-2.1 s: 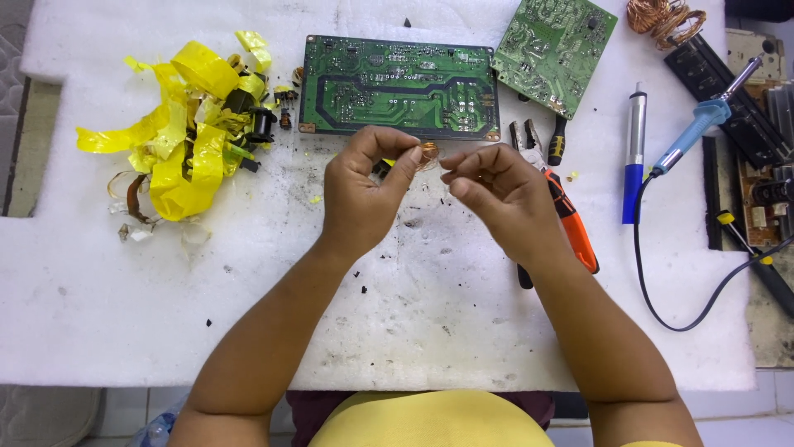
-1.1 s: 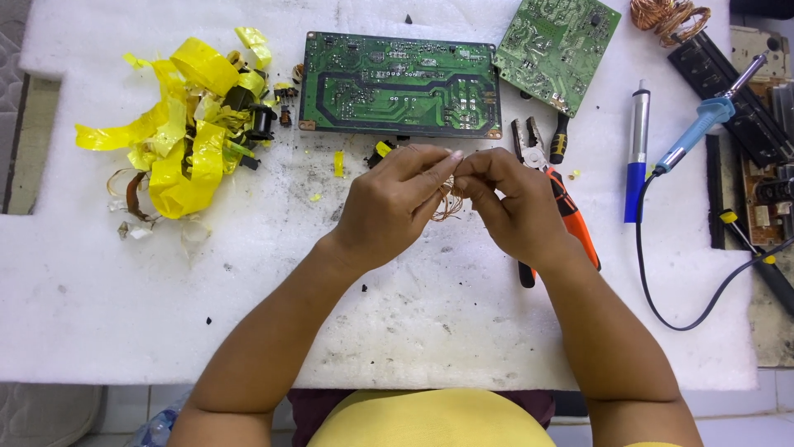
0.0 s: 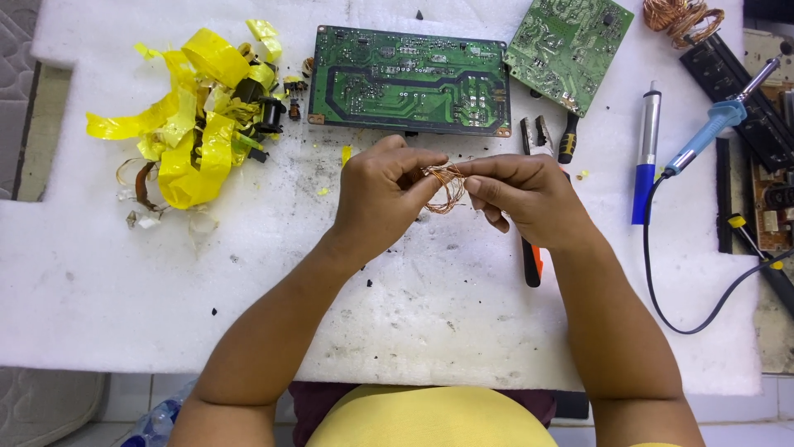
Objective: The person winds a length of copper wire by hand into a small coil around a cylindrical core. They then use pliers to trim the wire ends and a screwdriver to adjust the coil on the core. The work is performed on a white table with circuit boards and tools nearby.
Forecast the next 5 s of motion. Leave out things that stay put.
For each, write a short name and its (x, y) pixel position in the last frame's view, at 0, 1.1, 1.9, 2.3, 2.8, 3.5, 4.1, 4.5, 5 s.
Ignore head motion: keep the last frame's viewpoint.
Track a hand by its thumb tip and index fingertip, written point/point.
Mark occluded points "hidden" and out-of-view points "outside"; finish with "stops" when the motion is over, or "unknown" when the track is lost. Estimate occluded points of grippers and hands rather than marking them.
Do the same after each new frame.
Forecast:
loose loop of copper wire: (443, 190) (445, 191) (446, 182) (439, 172) (448, 161) (452, 182) (454, 163) (448, 154) (454, 163)
left hand: (432, 175)/(445, 152) (443, 191)/(447, 175) (441, 165)/(444, 154) (431, 163)/(433, 155) (444, 169)/(444, 167) (448, 172)/(449, 158) (447, 157)/(447, 144) (445, 157)/(441, 144) (450, 169)/(460, 147)
right hand: (471, 184)/(456, 175) (457, 188)/(451, 176) (448, 185)/(445, 179) (443, 187)/(437, 174) (447, 177)/(461, 177) (488, 151)/(473, 164) (455, 171)/(443, 179) (441, 173)/(451, 163) (463, 172)/(462, 177)

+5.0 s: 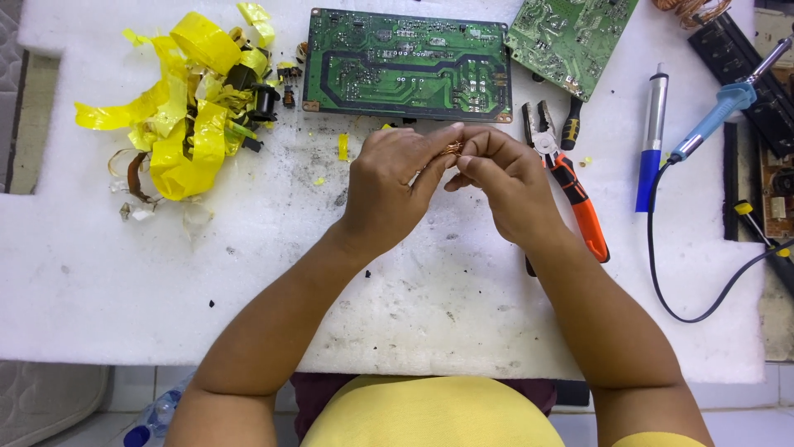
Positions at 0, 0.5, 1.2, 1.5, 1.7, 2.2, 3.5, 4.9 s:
loose loop of copper wire: (452, 150) (446, 174) (436, 156) (449, 171) (453, 158) (666, 8) stops
small copper-wound ring core: (303, 51) (303, 51) (303, 51) (303, 51) (303, 51) hidden hidden (464, 166)
left hand: (448, 156)/(458, 133) (446, 159)/(449, 148) (437, 145)/(436, 143) (452, 158)/(452, 155) (461, 172)/(447, 107) (328, 69)/(318, 49) (241, 47)/(221, 22) (454, 169)/(468, 156)
right hand: (461, 159)/(460, 164) (463, 166)/(456, 138) (448, 159)/(447, 133) (459, 160)/(450, 157) (474, 153)/(468, 142) (729, 10)/(744, 1) (277, 25)/(269, 9) (480, 188)/(476, 169)

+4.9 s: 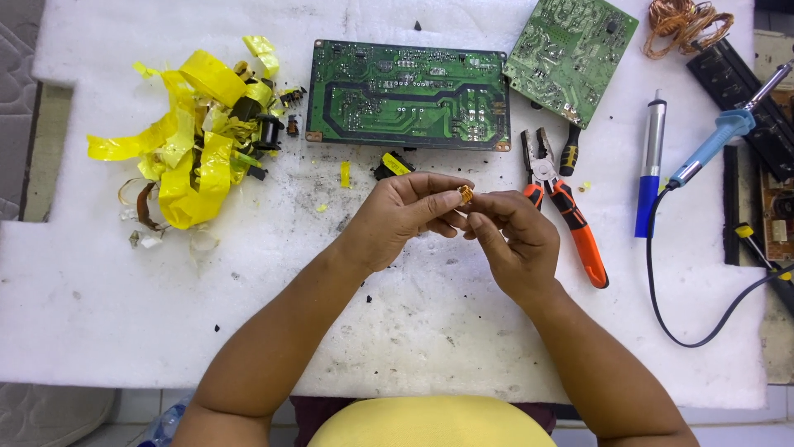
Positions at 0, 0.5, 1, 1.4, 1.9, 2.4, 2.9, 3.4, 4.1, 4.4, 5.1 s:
small copper-wound ring core: (464, 196) (471, 201) (470, 198) (473, 205) (473, 204) (483, 212) (476, 207) (480, 209) (476, 204) (482, 205) (481, 209)
left hand: (454, 199)/(468, 185) (466, 207)/(474, 184) (461, 198)/(476, 185) (464, 201)/(476, 195) (468, 211)/(468, 192) (470, 217)/(478, 196) (472, 214)/(472, 192) (478, 214)/(478, 201) (474, 208)/(475, 192) (473, 212)/(486, 199) (472, 215)/(481, 193)
right hand: (480, 217)/(476, 198) (480, 212)/(478, 209) (503, 202)/(489, 199) (484, 207)/(485, 196) (486, 208)/(483, 204) (490, 215)/(484, 212) (492, 206)/(481, 199) (491, 214)/(478, 206) (490, 224)/(472, 196) (485, 217)/(479, 199) (492, 216)/(496, 205)

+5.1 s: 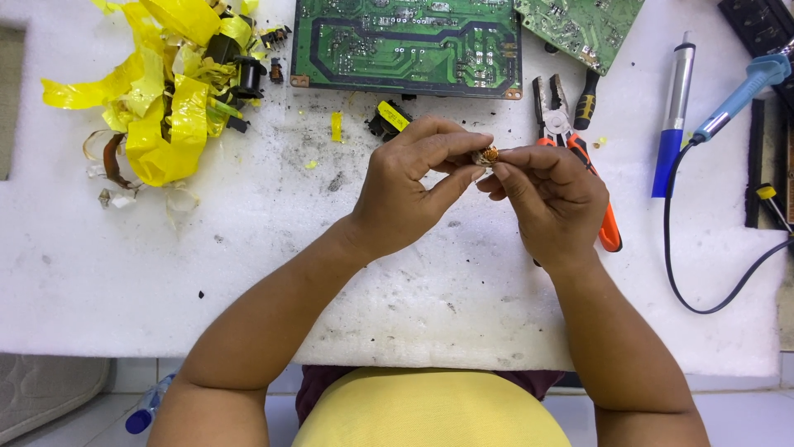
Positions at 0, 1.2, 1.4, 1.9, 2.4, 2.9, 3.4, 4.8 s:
left hand: (477, 166)/(488, 139) (484, 169)/(496, 157) (482, 172)/(496, 158) (490, 179)/(495, 164) (488, 178)/(491, 156) (478, 161)/(484, 145) (478, 157)/(489, 151) (472, 162)/(470, 158)
right hand: (498, 169)/(503, 157) (496, 174)/(503, 167) (495, 175)/(500, 152) (496, 168)/(500, 161) (503, 166)/(501, 167) (486, 175)/(504, 153) (489, 171)/(502, 145) (498, 171)/(467, 158)

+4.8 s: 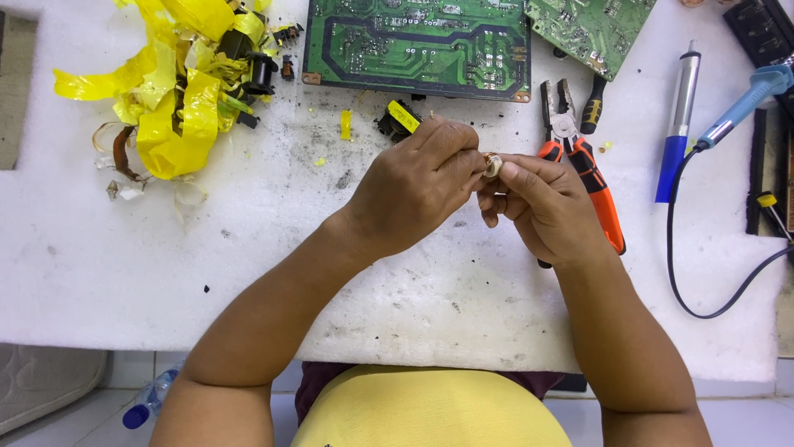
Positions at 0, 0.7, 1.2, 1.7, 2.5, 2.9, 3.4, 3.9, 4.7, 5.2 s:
small copper-wound ring core: (491, 165) (492, 175) (502, 173) (492, 168) (502, 174) (473, 147) (456, 125) (423, 87) (425, 88) (433, 93)
orange and black pliers: (566, 147) (566, 147) (566, 147) (566, 147) (566, 147) (566, 147) (563, 150) (541, 160) (490, 185) (489, 186)
left hand: (482, 163)/(480, 160) (485, 174)/(486, 164) (454, 126)/(445, 124) (485, 158)/(471, 173) (489, 188)/(490, 138) (479, 165)/(472, 134) (458, 145)/(457, 119) (414, 93)/(422, 73) (421, 96)/(430, 68) (427, 100)/(441, 72)
right hand: (507, 173)/(475, 160) (502, 175)/(476, 175) (512, 169)/(486, 182) (493, 171)/(478, 181) (525, 166)/(492, 199) (513, 170)/(535, 149) (529, 194)/(564, 191) (566, 181)/(551, 190) (519, 214)/(481, 185) (508, 209)/(482, 194)

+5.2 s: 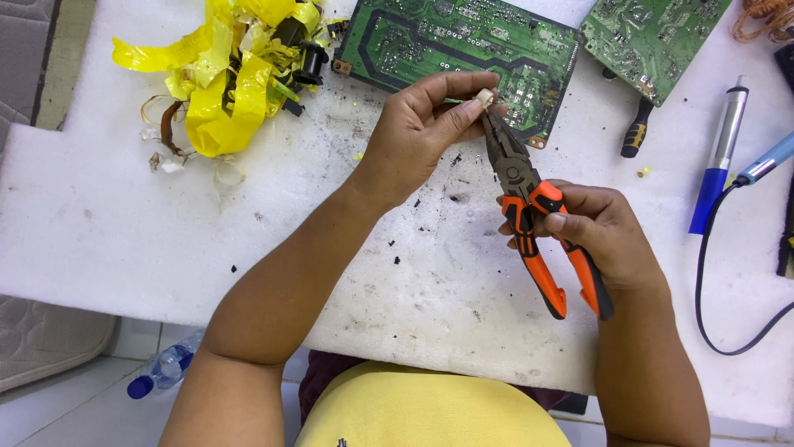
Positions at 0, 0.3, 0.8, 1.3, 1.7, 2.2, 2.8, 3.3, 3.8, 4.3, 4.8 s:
small copper-wound ring core: (485, 99) (486, 99) (477, 104) (449, 95) (427, 87) (462, 115) hidden hidden (428, 90) (484, 106) (533, 170)
orange and black pliers: (527, 197) (526, 197) (519, 200) (489, 226) (484, 221) (487, 214) (487, 219) (477, 234) (542, 185) (602, 176) (608, 177)
left hand: (479, 106)/(496, 79) (480, 105)/(495, 79) (472, 93)/(491, 83) (348, 16)/(369, 65) (422, 46)/(439, 88) (465, 78)/(473, 118) (467, 82)/(461, 122) (385, 29)/(402, 63) (427, 50)/(446, 84) (470, 103)/(495, 87) (523, 162)/(541, 152)
right hand: (544, 223)/(516, 205) (543, 222)/(517, 200) (534, 225)/(508, 203) (501, 248)/(477, 242) (508, 248)/(470, 219) (509, 242)/(474, 212) (500, 242)/(474, 227) (486, 261)/(464, 239) (563, 215)/(547, 214) (626, 184)/(620, 190) (547, 193)/(562, 171)

